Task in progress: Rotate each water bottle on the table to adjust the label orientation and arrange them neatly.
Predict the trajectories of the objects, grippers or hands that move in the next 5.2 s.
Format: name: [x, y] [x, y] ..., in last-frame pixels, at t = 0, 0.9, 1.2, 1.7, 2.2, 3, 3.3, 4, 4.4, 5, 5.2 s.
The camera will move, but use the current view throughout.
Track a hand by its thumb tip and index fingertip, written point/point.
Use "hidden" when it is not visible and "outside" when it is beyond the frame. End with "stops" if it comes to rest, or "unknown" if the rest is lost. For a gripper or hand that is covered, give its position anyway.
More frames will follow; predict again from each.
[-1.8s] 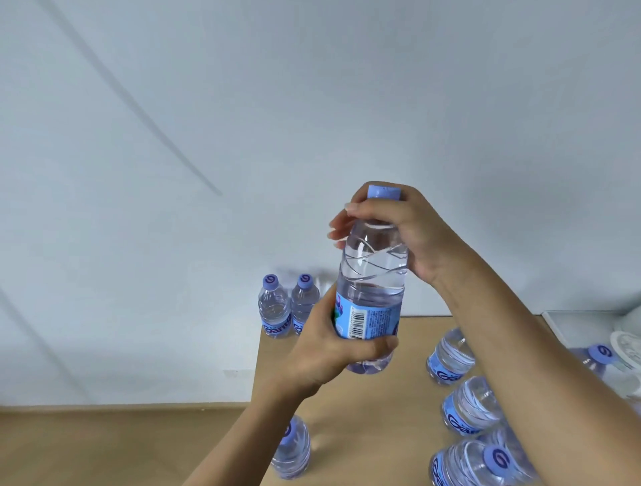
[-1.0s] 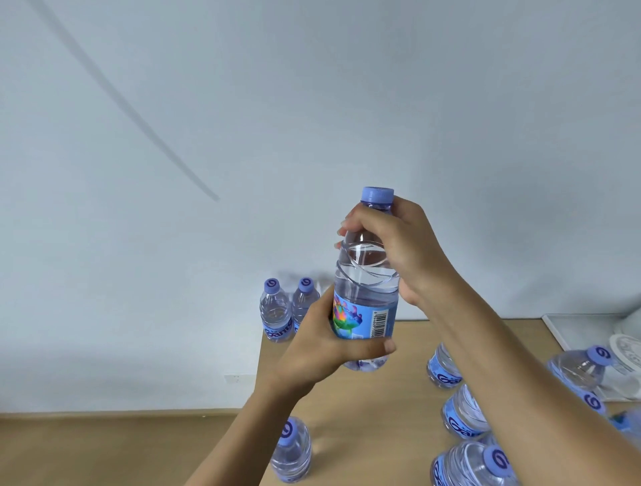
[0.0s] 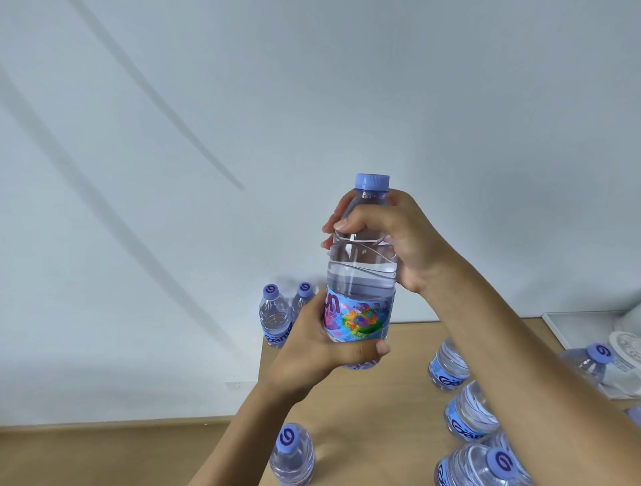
clear water bottle with blue cap and label: [362, 273] [352, 252] [343, 249] [342, 247] [346, 245] [351, 257] [347, 273] [341, 324] [345, 334] [339, 318] [338, 313]
left hand: [388, 347]/[370, 304] [376, 328]/[358, 282] [375, 320]/[349, 276] [379, 323]/[353, 281] [371, 319]/[352, 289] [371, 323]/[354, 287] [361, 330]/[346, 300] [348, 367]/[334, 325] [344, 366]/[331, 342] [341, 348]/[327, 352] [336, 343]/[329, 351]
right hand: [338, 231]/[341, 225] [338, 207]/[338, 191] [317, 196]/[327, 186] [316, 208]/[326, 190] [328, 203]/[325, 178] [324, 207]/[333, 192] [330, 229]/[333, 227] [329, 317]/[333, 300] [334, 336]/[338, 313] [330, 318]/[335, 298] [329, 312]/[335, 291]

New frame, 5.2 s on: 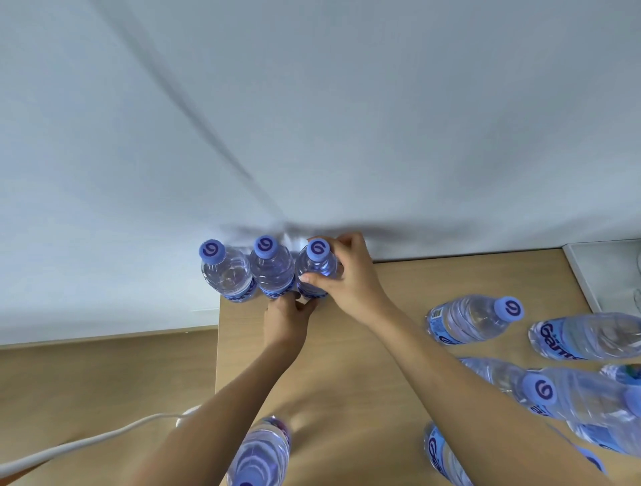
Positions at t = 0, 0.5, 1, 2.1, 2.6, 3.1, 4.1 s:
clear water bottle with blue cap and label: [317, 270] [316, 265] [304, 333] stops
clear water bottle with blue cap and label: [261, 456] [261, 456] [261, 456] [260, 449] [201, 402] [193, 333] [161, 352]
left hand: [314, 299]/[306, 310] [315, 299]/[304, 298] [284, 332]/[280, 328] [171, 442]/[170, 426] outside/[210, 453] [235, 460]/[192, 400] outside/[177, 443]
right hand: [304, 275]/[311, 242] [303, 270]/[328, 240] [293, 303]/[310, 275] [230, 479]/[232, 453] [28, 458]/[79, 437] outside/[108, 274] outside

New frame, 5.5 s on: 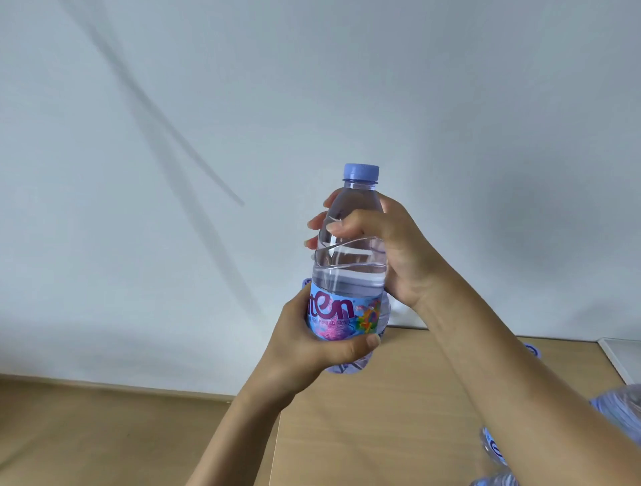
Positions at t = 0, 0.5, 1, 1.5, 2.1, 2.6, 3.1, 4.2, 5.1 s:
clear water bottle with blue cap and label: [350, 269] [358, 267] [363, 273] [355, 274] [350, 291] [329, 335] [309, 371] [310, 337] [313, 340]
left hand: [376, 343]/[362, 298] [390, 337]/[354, 282] [395, 345]/[369, 308] [388, 341]/[352, 294] [378, 354]/[353, 315] [345, 386]/[331, 346] [319, 410]/[307, 367] [318, 367]/[302, 337] [401, 382]/[381, 364]
right hand: [329, 237]/[329, 216] [336, 234]/[350, 216] [347, 244]/[344, 218] [333, 237]/[342, 224] [329, 241]/[333, 248] [312, 310]/[317, 304] [298, 377]/[304, 355] [296, 339]/[304, 311] [378, 337]/[386, 318]

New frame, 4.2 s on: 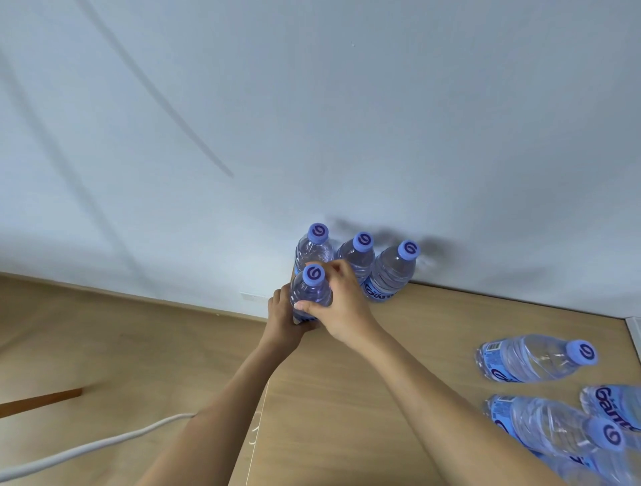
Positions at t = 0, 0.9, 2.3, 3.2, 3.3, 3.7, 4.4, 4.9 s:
clear water bottle with blue cap and label: [533, 359] [533, 359] [565, 361] outside outside outside outside outside
left hand: [317, 323]/[300, 287] [422, 373]/[398, 344] [527, 399]/[497, 354] outside outside outside outside outside
right hand: [295, 301]/[307, 265] [407, 328]/[418, 298] [589, 338]/[585, 330] outside outside outside outside unknown

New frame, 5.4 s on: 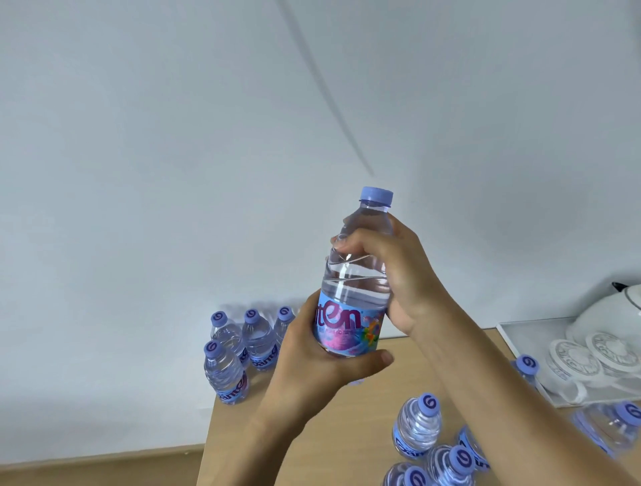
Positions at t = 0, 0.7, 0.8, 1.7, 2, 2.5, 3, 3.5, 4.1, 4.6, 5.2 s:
clear water bottle with blue cap and label: [357, 284] [353, 273] [354, 273] [295, 300] [269, 324] [248, 372] [249, 391] [256, 393] [259, 376] [259, 368] [257, 367]
left hand: [391, 360]/[359, 301] [385, 339]/[349, 286] [388, 343]/[344, 283] [324, 365]/[303, 332] [297, 384]/[277, 348] [265, 415]/[255, 383] [263, 429]/[252, 393] [269, 421]/[253, 386] [273, 403]/[252, 385] [267, 397]/[249, 389] [273, 399]/[249, 394]
right hand: [337, 252]/[345, 238] [331, 234]/[344, 226] [337, 237]/[347, 230] [278, 252]/[278, 255] [254, 283]/[256, 285] [232, 348]/[237, 340] [235, 384]/[238, 371] [238, 395]/[242, 366] [245, 379]/[251, 352] [243, 371]/[252, 347] [246, 374]/[263, 341]

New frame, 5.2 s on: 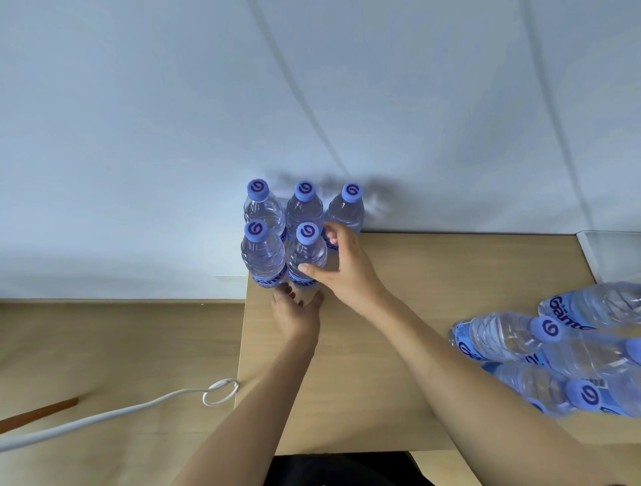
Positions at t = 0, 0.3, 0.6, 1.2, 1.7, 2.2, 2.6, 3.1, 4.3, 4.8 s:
clear water bottle with blue cap and label: [504, 336] [504, 336] [504, 336] [504, 336] [518, 330] [559, 288] [574, 265] [623, 247] outside outside
left hand: [322, 290]/[292, 281] [355, 300]/[333, 290] [443, 300]/[424, 287] [467, 302]/[456, 294] [493, 352]/[464, 299] [572, 336]/[549, 291] [593, 313]/[549, 256] [621, 338]/[571, 263] outside/[628, 257] outside
right hand: [301, 266]/[320, 227] [360, 271]/[375, 236] [452, 275]/[462, 238] [495, 332]/[494, 292] [515, 298]/[515, 276] [584, 219]/[574, 181] [612, 172]/[602, 190] outside outside outside

